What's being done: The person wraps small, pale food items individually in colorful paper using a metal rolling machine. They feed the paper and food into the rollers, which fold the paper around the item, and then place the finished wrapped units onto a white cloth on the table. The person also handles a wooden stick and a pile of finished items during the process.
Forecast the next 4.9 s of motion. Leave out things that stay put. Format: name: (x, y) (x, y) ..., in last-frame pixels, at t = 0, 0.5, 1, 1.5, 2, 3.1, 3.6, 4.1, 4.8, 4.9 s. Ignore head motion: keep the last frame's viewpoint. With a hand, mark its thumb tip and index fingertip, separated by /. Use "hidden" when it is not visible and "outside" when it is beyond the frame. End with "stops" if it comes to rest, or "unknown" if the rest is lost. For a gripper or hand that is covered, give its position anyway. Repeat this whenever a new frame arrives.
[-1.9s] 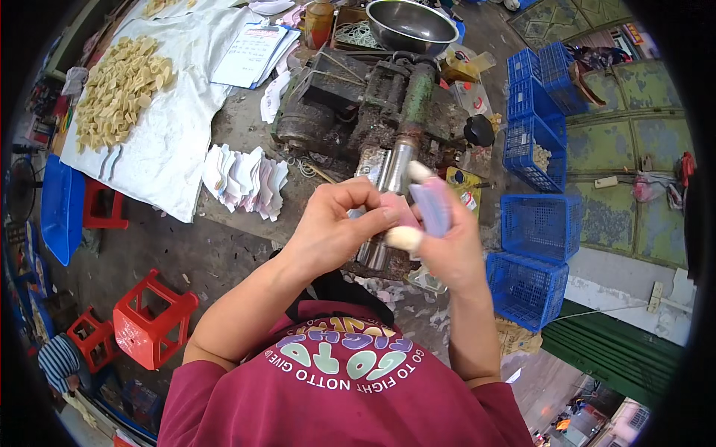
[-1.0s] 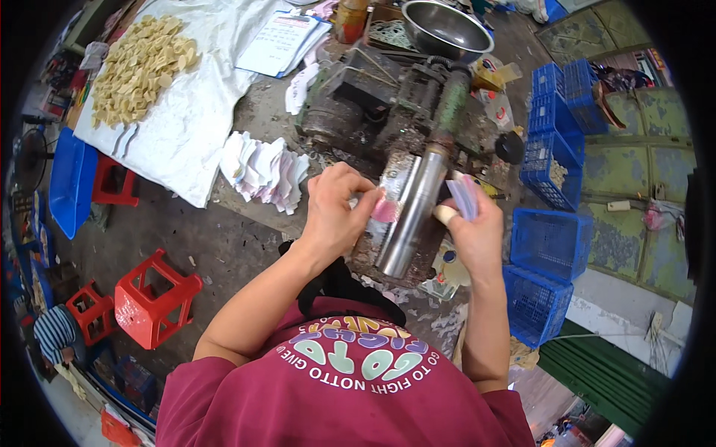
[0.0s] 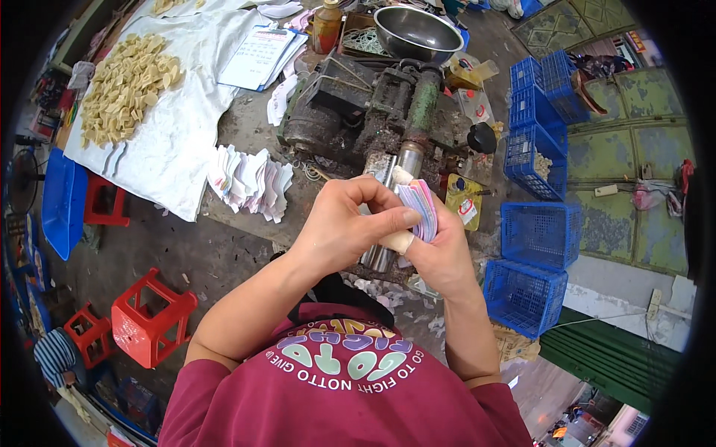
stack of pastel cut-out pieces: (418, 208) (492, 206) (437, 200) (453, 200) (424, 206) (447, 201) (456, 191) (427, 204) (438, 217) (430, 219)
blue cut-out piece: hidden (412, 215) (415, 222) (212, 148) hidden hidden hidden hidden hidden hidden
pink cut-out piece: hidden hidden hidden hidden hidden (421, 223) (261, 159) hidden hidden hidden
left hand: (404, 218)/(399, 219) (397, 219)/(389, 221) (365, 204)/(365, 194) (200, 157)/(197, 156) (321, 196)/(322, 198) (360, 205)/(360, 194) (241, 158)/(239, 157) (315, 198)/(316, 193) (421, 218)/(414, 221) (417, 219)/(410, 219)
right hand: (385, 236)/(394, 180) (475, 199)/(472, 184) (422, 213)/(427, 184) (440, 200)/(436, 187) (398, 234)/(405, 177) (431, 216)/(434, 191) (435, 200)/(440, 179) (395, 232)/(402, 176) (405, 262)/(406, 193) (392, 250)/(410, 182)

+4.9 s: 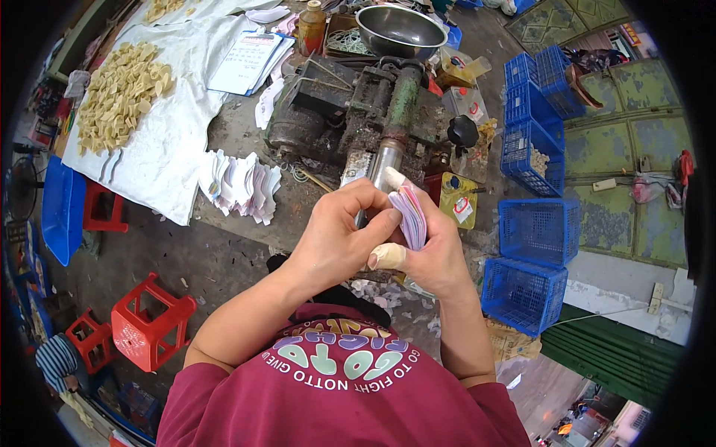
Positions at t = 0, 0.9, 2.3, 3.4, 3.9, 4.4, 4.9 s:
stack of pastel cut-out pieces: (409, 216) (425, 197) (334, 141) (297, 149) (378, 210) (465, 215) (419, 194)
pale blue cut-out piece: (105, 165) (105, 165) (96, 158) (226, 160) hidden hidden hidden
blue cut-out piece: hidden hidden hidden hidden hidden (402, 230) (357, 200)
left hand: (396, 216)/(390, 217) (350, 208)/(350, 196) (114, 167)/(112, 165) (274, 196)/(280, 168) (358, 210)/(354, 215) (390, 234)/(391, 228) (347, 202)/(345, 191)
right hand: (369, 248)/(389, 179) (406, 210)/(413, 181) (311, 145)/(332, 136) (286, 147)/(277, 141) (336, 250)/(342, 183) (437, 225)/(438, 185) (403, 207)/(406, 184)

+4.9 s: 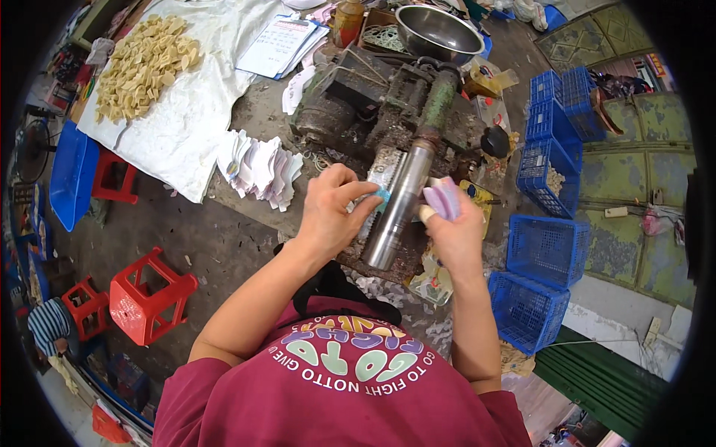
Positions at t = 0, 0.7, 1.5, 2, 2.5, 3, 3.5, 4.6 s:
stack of pastel cut-out pieces: (443, 199) (454, 211) (443, 223) (483, 223) (480, 226) (447, 209) (462, 222) (502, 231)
pink and yellow cut-out piece: hidden hidden hidden (437, 220) (441, 225) (420, 228) (249, 151) hidden
left hand: (371, 198)/(371, 187) (282, 182)/(285, 170) (428, 228)/(423, 228) (432, 222)/(429, 221) (433, 239)/(442, 231) (369, 201)/(371, 188) (252, 154)/(250, 153) (407, 221)/(407, 228)
right hand: (427, 210)/(431, 188) (428, 228)/(431, 185) (399, 254)/(417, 188) (465, 223)/(463, 180) (447, 234)/(460, 197) (427, 220)/(435, 197) (466, 213)/(448, 190) (484, 224)/(488, 194)

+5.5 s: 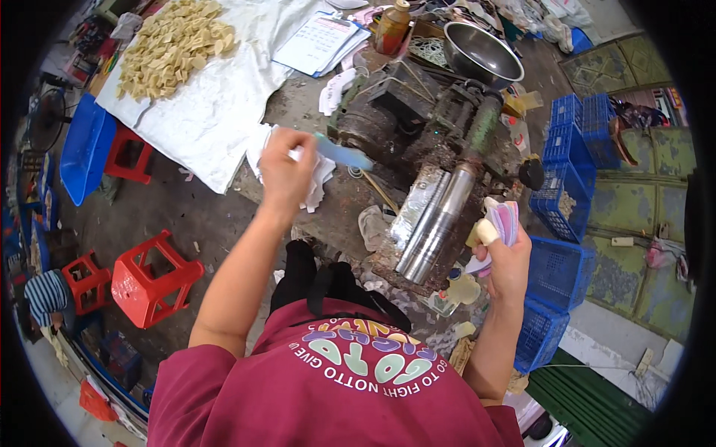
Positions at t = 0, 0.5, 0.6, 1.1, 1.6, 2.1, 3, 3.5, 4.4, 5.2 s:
stack of pastel cut-out pieces: (502, 226) (481, 236) (470, 239) (510, 249) (493, 232) (500, 230) (468, 242) (530, 253) (503, 217) (504, 234)
pink and yellow cut-out piece: hidden hidden hidden (465, 264) (465, 235) (336, 152) hidden hidden hidden hidden
pink cut-out piece: hidden hidden hidden hidden hidden hidden hidden (448, 233) (406, 211) (288, 143)
left hand: (311, 141)/(309, 141) (371, 215)/(374, 205) (431, 244)/(430, 239) (452, 246)/(453, 251) (416, 214)/(420, 201) (307, 139)/(308, 138) (449, 249)/(445, 249) (443, 242)/(444, 245) (383, 189)/(384, 184) (296, 155)/(293, 153)
right hand: (482, 226)/(488, 205) (453, 259)/(462, 208) (442, 264)/(452, 210) (490, 258)/(492, 228) (475, 236)/(483, 213) (483, 224)/(483, 208) (428, 255)/(450, 210) (519, 249)/(524, 218) (482, 223)/(492, 201) (483, 237)/(494, 212)

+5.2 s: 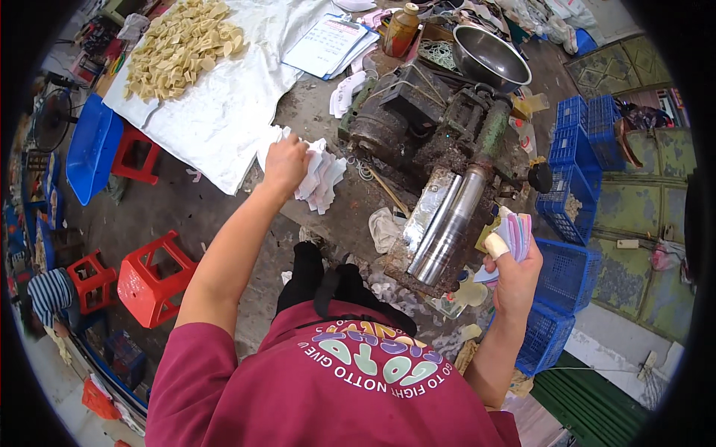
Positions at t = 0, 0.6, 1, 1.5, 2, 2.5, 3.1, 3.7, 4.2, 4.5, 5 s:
stack of pastel cut-out pieces: (514, 238) (484, 236) (480, 243) (502, 259) (525, 250) (508, 222) (482, 229) (494, 260) (519, 249) (484, 220) (502, 238)
blue cut-out piece: hidden hidden hidden hidden (487, 252) (417, 212) hidden hidden hidden hidden hidden
pink cut-out piece: hidden hidden hidden hidden hidden hidden hidden hidden (489, 253) (460, 241) (292, 148)
left hand: (308, 157)/(305, 155) (417, 236)/(416, 234) (468, 250)/(462, 247) (489, 263)/(485, 269) (468, 253)/(474, 243) (405, 196)/(402, 192) (342, 192)/(344, 174) (477, 267)/(474, 269) (477, 261)/(475, 252) (423, 217)/(428, 208) (297, 149)/(295, 148)
right hand: (493, 240)/(504, 216) (457, 257)/(467, 208) (439, 261)/(469, 212) (485, 292)/(479, 231) (497, 257)/(510, 223) (488, 226)/(496, 209) (459, 249)/(468, 207) (488, 305)/(471, 260) (496, 261)/(506, 222) (464, 231)/(480, 202) (512, 233)/(494, 216)

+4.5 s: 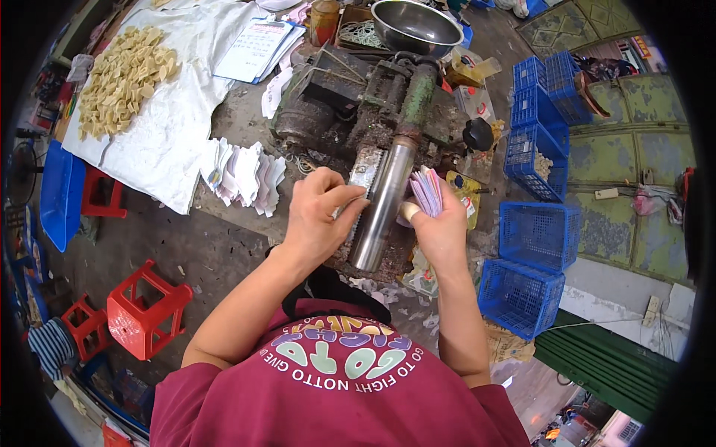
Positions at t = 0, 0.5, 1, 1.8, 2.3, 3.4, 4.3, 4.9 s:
stack of pastel cut-out pieces: (427, 192) (442, 207) (415, 207) (472, 222) (426, 195) (298, 134) (249, 166) (428, 191)
pink cut-out piece: (405, 218) (224, 159) hidden hidden hidden hidden hidden hidden
pink and purple cut-out piece: hidden hidden hidden (407, 222) (405, 231) (172, 194) hidden hidden
left hand: (357, 200)/(358, 190) (229, 159)/(227, 158) (376, 220)/(374, 214) (404, 228)/(404, 228) (355, 203)/(356, 191) (103, 155)/(99, 150) (183, 154)/(183, 152) (316, 231)/(319, 221)
right hand: (407, 207)/(420, 174) (452, 199)/(431, 185) (392, 241)/(391, 197) (456, 230)/(455, 190) (415, 209)/(418, 183) (290, 121)/(294, 125) (238, 139)/(243, 143) (396, 216)/(397, 157)

